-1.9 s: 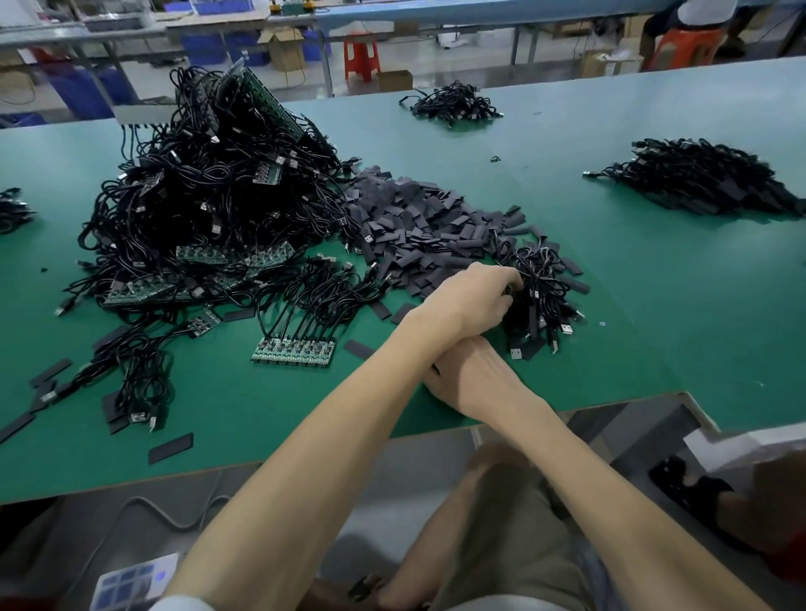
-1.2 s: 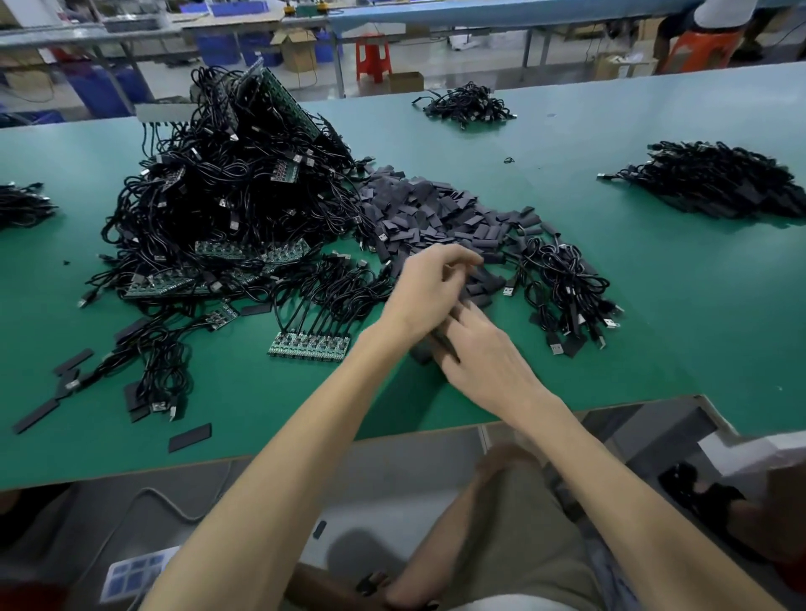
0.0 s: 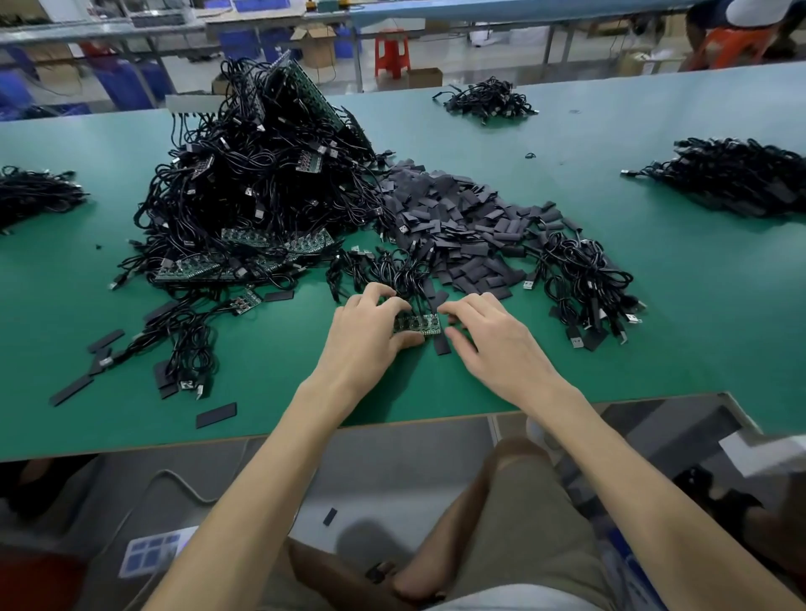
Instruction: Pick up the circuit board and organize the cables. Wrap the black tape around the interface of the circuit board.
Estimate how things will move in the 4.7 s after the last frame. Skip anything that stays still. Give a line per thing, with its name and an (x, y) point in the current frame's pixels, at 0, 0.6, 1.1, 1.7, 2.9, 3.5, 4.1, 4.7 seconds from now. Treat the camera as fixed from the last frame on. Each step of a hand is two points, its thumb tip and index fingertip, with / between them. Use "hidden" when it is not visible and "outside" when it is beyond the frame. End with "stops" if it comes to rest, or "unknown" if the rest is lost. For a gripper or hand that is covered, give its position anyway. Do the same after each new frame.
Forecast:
green circuit board strip with black cables: (411, 324) (421, 323) (423, 324) (422, 321) (335, 330) stops
black USB cable with small circuit board: hidden hidden hidden hidden (486, 314) (457, 321) (449, 328) (448, 334)
left hand: (421, 335)/(406, 307) (423, 308)/(414, 310) (430, 326)/(422, 325) (430, 321)/(422, 323) (424, 324)/(416, 320) (414, 308)/(417, 307) (417, 316)/(428, 317) (412, 321)/(435, 316)
right hand: (451, 329)/(445, 308) (452, 321)/(455, 319) (452, 330)/(462, 332) (450, 328)/(462, 334) (518, 277)/(500, 279) (457, 316)/(451, 313) (447, 329)/(441, 329) (443, 337)/(437, 334)

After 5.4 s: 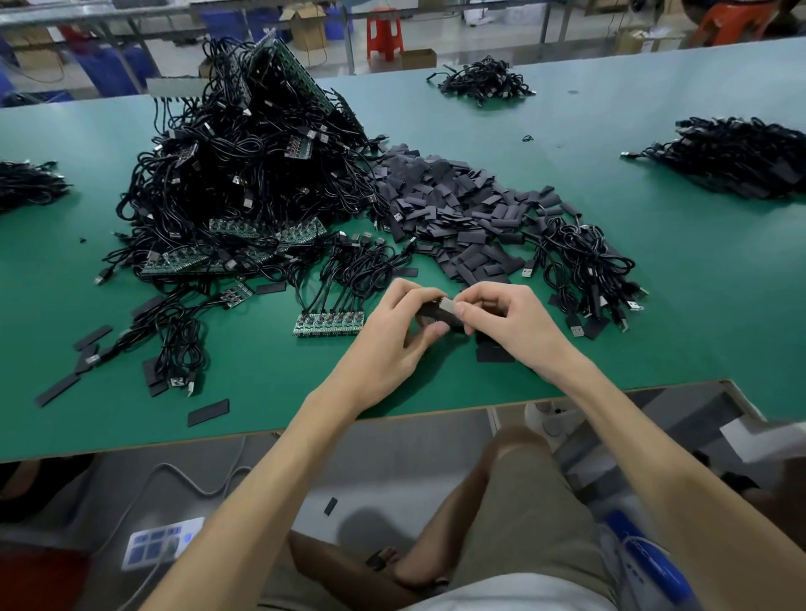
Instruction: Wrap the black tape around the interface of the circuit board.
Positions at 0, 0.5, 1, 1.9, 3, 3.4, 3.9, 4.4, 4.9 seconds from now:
left hand: (439, 321)/(440, 299) (424, 314)/(425, 298) (413, 310)/(415, 301) (414, 311)/(419, 308) (419, 312)/(427, 304) (418, 311)/(424, 303) (420, 312)/(424, 302) (418, 312)/(422, 303) (425, 313)/(424, 302)

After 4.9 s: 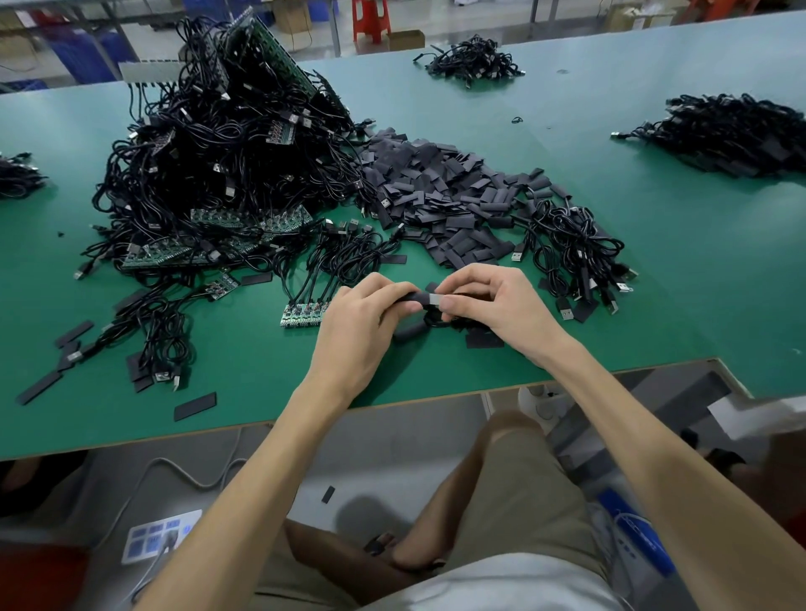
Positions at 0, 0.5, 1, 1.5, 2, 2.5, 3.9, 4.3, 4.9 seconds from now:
black USB cable with small circuit board: (441, 312) (447, 318) (447, 321) (443, 324) (441, 328) (443, 336) (446, 339) stops
left hand: (413, 300)/(412, 289) (421, 310)/(420, 302) (417, 308)/(417, 290) (417, 304)/(420, 282) (412, 305)/(415, 290) (418, 313)/(426, 294) (420, 311)/(424, 292) (422, 315)/(426, 297) (423, 307)/(426, 290)
right hand: (440, 303)/(441, 295) (446, 291)/(448, 298) (443, 286)/(450, 302) (438, 299)/(441, 301) (444, 297)/(443, 308) (439, 304)/(439, 315) (438, 305)/(436, 305) (437, 311)/(438, 309) (440, 304)/(438, 303)

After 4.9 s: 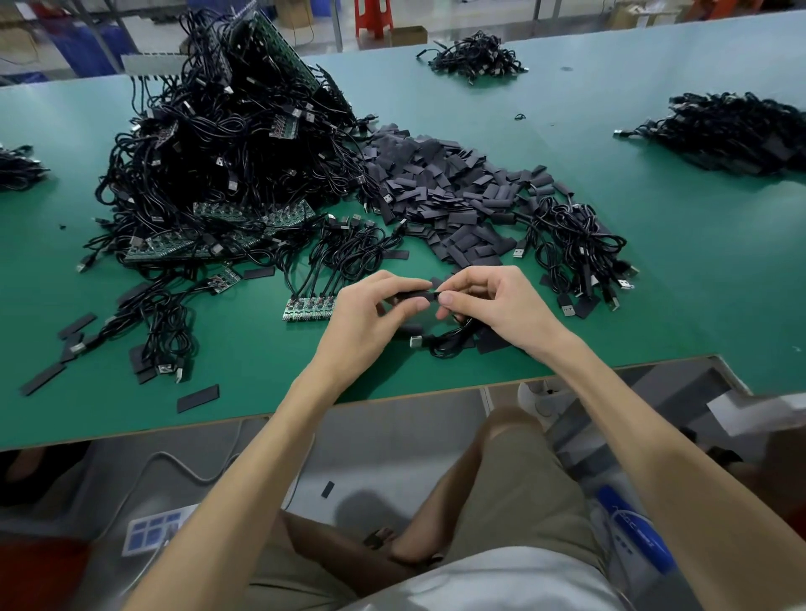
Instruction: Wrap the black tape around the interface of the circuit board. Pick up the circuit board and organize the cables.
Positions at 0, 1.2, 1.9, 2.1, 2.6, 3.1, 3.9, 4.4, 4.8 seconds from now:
green circuit board strip with black cables: (312, 307) (312, 307) (312, 307) (312, 307) (312, 307) (312, 307) (312, 307) (312, 307) (331, 305)
black USB cable with small circuit board: (451, 335) (431, 290) (438, 288) (436, 281) (412, 259) (539, 183) hidden hidden hidden
flat black tape sleeve: (418, 296) (388, 258) hidden hidden hidden (567, 155) hidden hidden hidden
left hand: (425, 302)/(429, 285) (381, 267)/(373, 258) (426, 299)/(424, 288) (416, 293)/(416, 286) (399, 271)/(400, 258) (547, 206)/(541, 213) (403, 284)/(416, 272) (398, 296)/(412, 289) (371, 302)/(340, 275)
right hand: (443, 299)/(440, 298) (452, 292)/(452, 274) (449, 300)/(452, 285) (451, 294)/(445, 274) (452, 294)/(441, 275) (452, 298)/(449, 293) (474, 278)/(466, 252) (450, 299)/(447, 267) (448, 297)/(447, 268)

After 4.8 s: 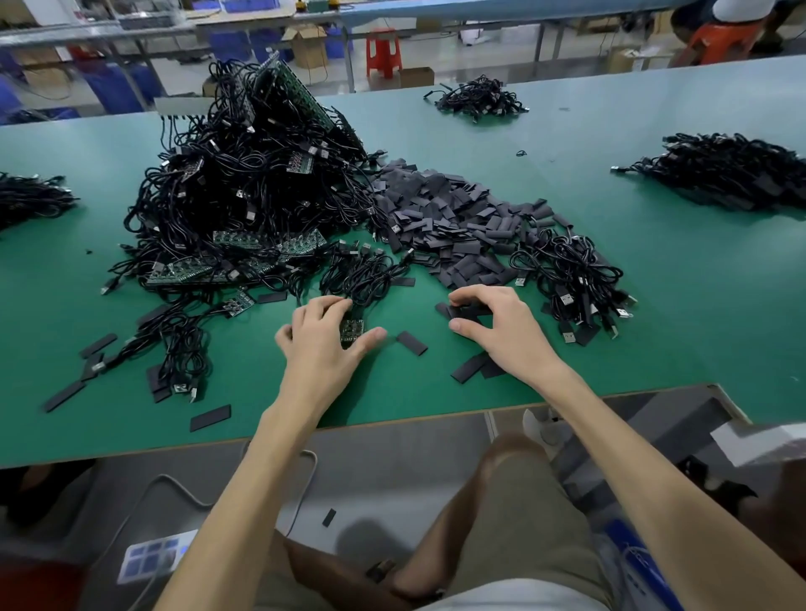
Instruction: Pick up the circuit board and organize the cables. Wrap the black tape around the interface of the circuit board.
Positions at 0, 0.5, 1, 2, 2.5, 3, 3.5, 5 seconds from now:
green circuit board strip with black cables: (343, 330) (389, 330) (413, 329) (414, 326) (412, 329) (380, 307) (349, 328) (337, 332)
black USB cable with small circuit board: hidden hidden hidden hidden hidden (451, 290) (495, 277) (436, 321)
left hand: (378, 327)/(349, 300) (405, 338)/(391, 315) (409, 316)/(405, 328) (426, 330)/(420, 328) (425, 332)/(415, 332) (400, 312)/(396, 313) (385, 341)/(411, 325) (419, 340)/(432, 327)
right hand: (452, 323)/(452, 295) (444, 334)/(440, 306) (441, 329)/(437, 315) (441, 332)/(448, 328) (442, 337)/(457, 336) (462, 301)/(473, 305) (524, 271)/(516, 274) (440, 334)/(440, 342)

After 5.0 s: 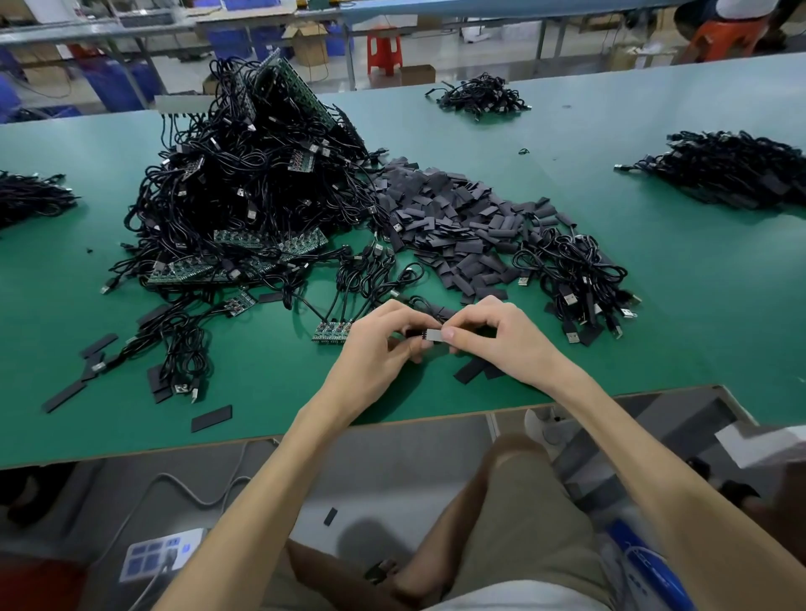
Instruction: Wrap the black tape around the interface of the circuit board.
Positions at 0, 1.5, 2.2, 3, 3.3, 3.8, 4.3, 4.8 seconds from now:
black USB cable with small circuit board: (438, 321) (443, 314) (449, 313) (455, 323) (454, 327) (455, 331) stops
flat black tape sleeve: (414, 334) (419, 331) (427, 340) (425, 336) (428, 337) stops

